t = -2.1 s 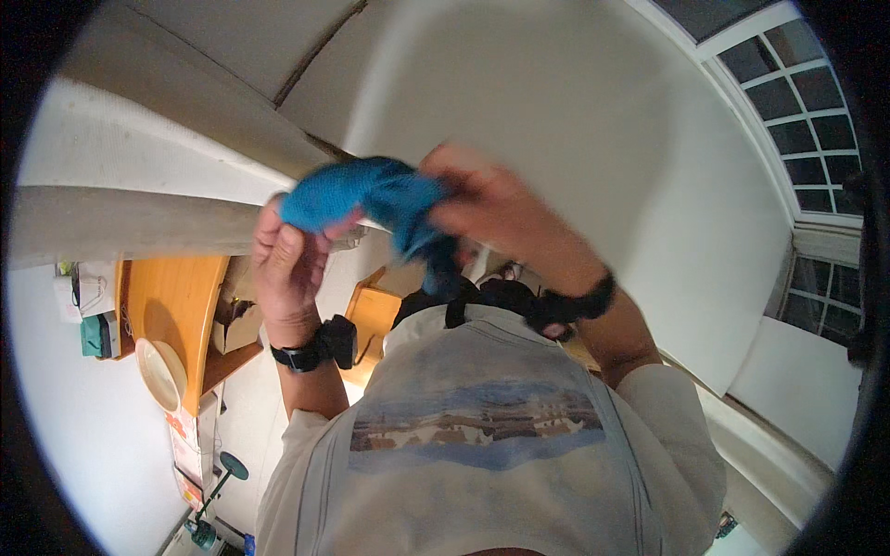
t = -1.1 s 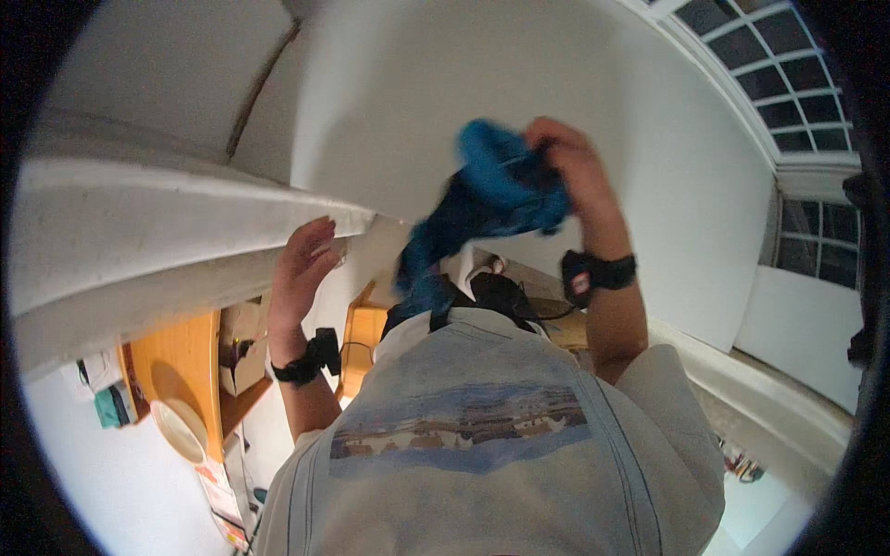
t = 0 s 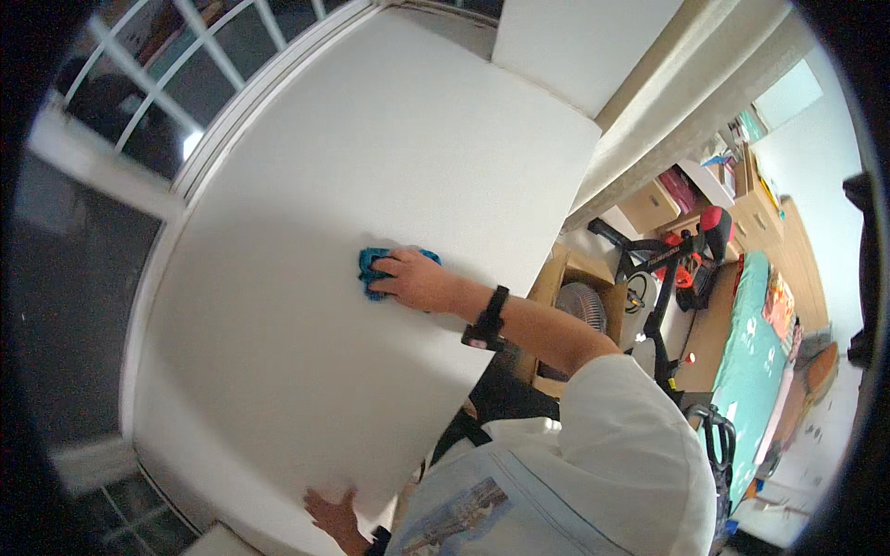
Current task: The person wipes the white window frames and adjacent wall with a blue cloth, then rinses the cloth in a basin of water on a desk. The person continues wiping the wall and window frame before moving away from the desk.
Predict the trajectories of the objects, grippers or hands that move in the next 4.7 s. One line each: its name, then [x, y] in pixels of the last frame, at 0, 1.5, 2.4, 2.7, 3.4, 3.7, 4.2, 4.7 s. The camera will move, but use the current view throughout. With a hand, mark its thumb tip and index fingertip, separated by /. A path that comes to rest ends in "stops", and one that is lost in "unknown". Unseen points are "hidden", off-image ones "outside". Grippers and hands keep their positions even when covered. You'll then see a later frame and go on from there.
blue cloth: [378, 271] [315, 121] [329, 334] [464, 123] [548, 161] [376, 402] [407, 373] [338, 158]
left hand: [356, 495]/[307, 493] [360, 504]/[317, 507] [362, 500]/[315, 502] [362, 499]/[315, 501] [355, 495]/[312, 497] [357, 496]/[310, 494] [359, 535]/[317, 537] [366, 542]/[325, 550]
right hand: [394, 286]/[380, 282] [320, 136]/[322, 132] [346, 331]/[333, 331] [461, 140]/[452, 121] [550, 186]/[541, 161] [411, 406]/[392, 402] [437, 386]/[416, 375] [332, 180]/[328, 158]

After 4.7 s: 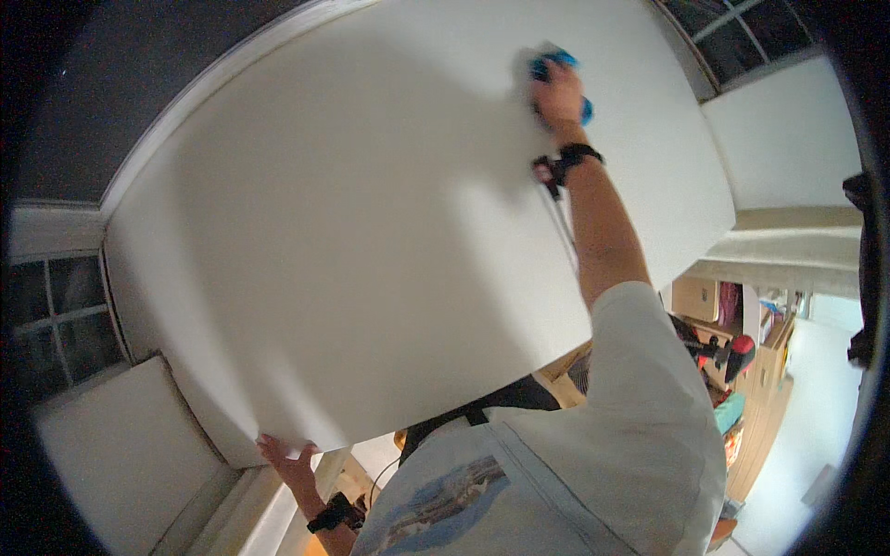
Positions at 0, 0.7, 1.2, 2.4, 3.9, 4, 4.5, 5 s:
blue cloth: [555, 72] [406, 44] [275, 417] [608, 187] [563, 308] [442, 346] [482, 205] [240, 173]
beige curtain with sheer layer: [257, 517] [257, 517] [257, 517] [257, 517] [257, 532] [249, 530] [246, 554] outside
left hand: [312, 447]/[263, 436] [328, 447]/[271, 437] [328, 447]/[272, 437] [295, 463]/[255, 456] [256, 477]/[235, 476] [242, 484]/[228, 479] [228, 479]/[216, 481] [234, 493]/[227, 486]
right hand: [536, 85]/[544, 65] [379, 61]/[385, 39] [291, 425]/[277, 422] [587, 193]/[597, 167] [559, 325]/[561, 300] [453, 374]/[436, 358] [476, 206]/[486, 178] [243, 198]/[233, 172]

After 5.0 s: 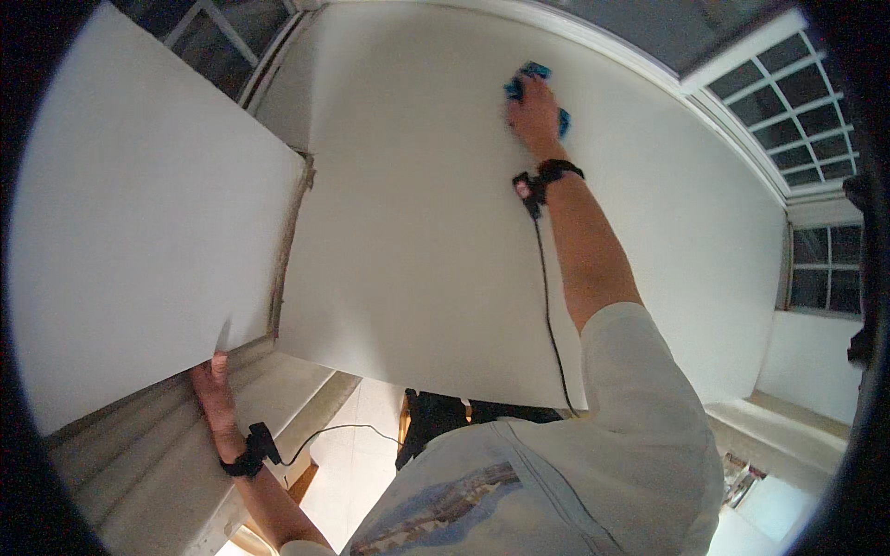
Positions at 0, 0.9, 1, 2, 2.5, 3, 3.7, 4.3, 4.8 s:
blue cloth: [530, 85] [536, 172] [568, 161] [642, 214] [371, 402] [497, 367] [416, 178] [436, 321] [415, 340]
beige curtain with sheer layer: [167, 459] [173, 460] [175, 461] [186, 436] [150, 445] [169, 452] [145, 415] [173, 443] [188, 447]
left hand: [217, 355]/[205, 339] [272, 415]/[234, 389] [275, 426]/[236, 403] [216, 407]/[187, 398] [208, 400]/[175, 389] [217, 403]/[182, 393] [234, 408]/[205, 390] [225, 488]/[197, 518] [302, 439]/[278, 426]
right hand: [511, 102]/[522, 78] [533, 198]/[519, 164] [555, 183]/[548, 151] [637, 211]/[645, 187] [392, 390]/[368, 388] [507, 394]/[492, 372] [421, 212]/[415, 185] [459, 339]/[438, 336] [442, 354]/[425, 358]

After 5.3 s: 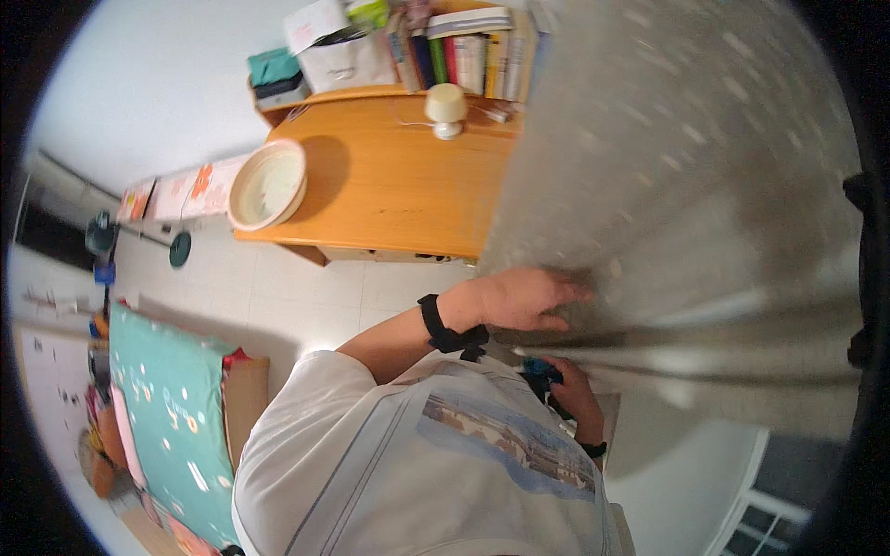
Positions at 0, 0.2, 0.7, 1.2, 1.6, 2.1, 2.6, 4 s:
blue cloth: [540, 374] [510, 335] [371, 229] [282, 182] [279, 193] [279, 201] [281, 205] [283, 193]
beige curtain with sheer layer: [667, 236] [662, 211] [614, 173] stops
left hand: [561, 328]/[590, 293] [468, 275]/[484, 242] [359, 226]/[359, 219] [259, 192]/[262, 187] [265, 203]/[265, 196] [269, 193]/[284, 199] [276, 197]/[282, 203] [273, 193]/[279, 191]
right hand: [557, 387]/[546, 362] [524, 340]/[508, 315] [377, 220]/[370, 212] [301, 175]/[290, 169] [281, 209]/[287, 188] [277, 191]/[278, 187] [283, 188]/[298, 196] [284, 194]/[298, 181]

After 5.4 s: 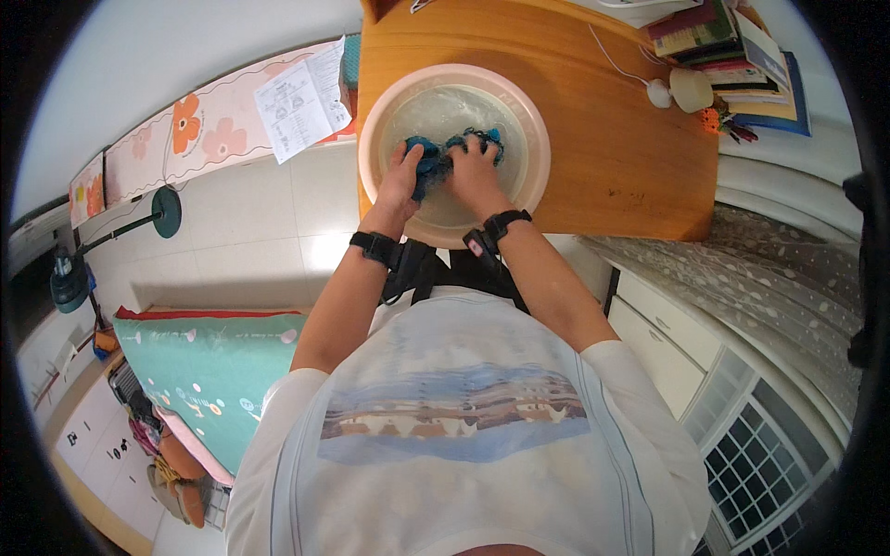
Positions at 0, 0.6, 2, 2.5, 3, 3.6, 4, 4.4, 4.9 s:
blue cloth: [441, 158] [436, 169] [477, 150] [443, 153] [458, 143] [454, 153] [448, 155] [448, 143] [453, 166]
left hand: [419, 144]/[413, 144] [423, 133]/[447, 148] [437, 158]/[433, 128] [415, 168]/[428, 144] [447, 141]/[450, 119] [437, 121]/[454, 122] [458, 138]/[460, 131] [461, 142]/[443, 137] [457, 138]/[465, 124]
right hand: [451, 172]/[451, 150] [428, 157]/[437, 156] [524, 128]/[537, 113] [462, 181]/[454, 154] [482, 140]/[463, 145] [465, 137]/[446, 140] [443, 154]/[436, 162] [438, 171]/[447, 162] [459, 163]/[449, 175]

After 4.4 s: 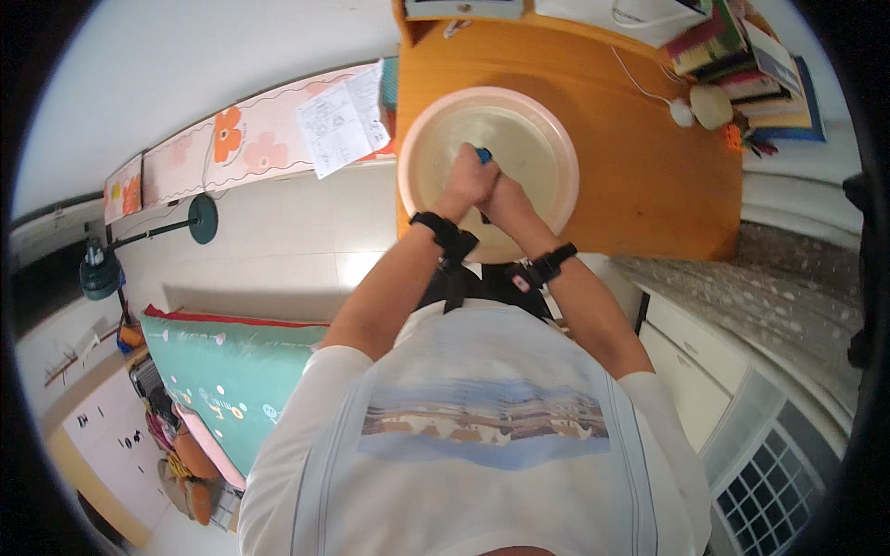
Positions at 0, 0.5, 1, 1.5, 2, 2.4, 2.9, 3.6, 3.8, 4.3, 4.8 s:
blue cloth: [483, 163] [487, 183] [474, 159] [487, 180] [492, 182] [508, 172] [498, 185] [495, 190] [482, 184] [491, 199] [480, 161]
left hand: [494, 162]/[478, 157] [491, 156]/[498, 144] [491, 151]/[475, 157] [479, 144]/[503, 134] [501, 133]/[499, 159] [508, 150]/[511, 156] [471, 142]/[513, 140] [503, 156]/[516, 142] [495, 157]/[507, 146] [505, 142]/[503, 165] [486, 149]/[483, 163]
right hand: [473, 189]/[481, 182] [493, 180]/[483, 191] [469, 205]/[480, 198] [496, 177]/[479, 193] [468, 195]/[475, 199] [498, 182]/[497, 188] [503, 181]/[485, 199] [489, 193]/[476, 187] [480, 178]/[469, 182] [464, 212]/[469, 207] [472, 200]/[484, 197]

